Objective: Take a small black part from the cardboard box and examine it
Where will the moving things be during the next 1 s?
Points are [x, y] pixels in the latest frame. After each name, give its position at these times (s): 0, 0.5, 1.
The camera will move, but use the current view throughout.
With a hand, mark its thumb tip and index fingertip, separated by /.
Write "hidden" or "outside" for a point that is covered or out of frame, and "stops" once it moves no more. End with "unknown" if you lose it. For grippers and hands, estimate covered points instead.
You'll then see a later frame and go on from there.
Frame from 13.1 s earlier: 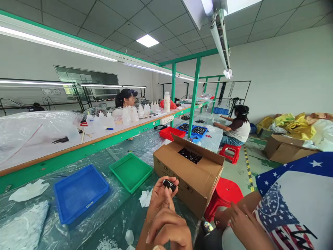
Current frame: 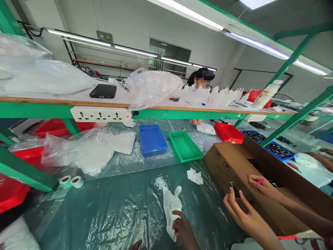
right hand: [242, 207]/[223, 199] [254, 217]/[251, 202] [192, 225]/[190, 216]

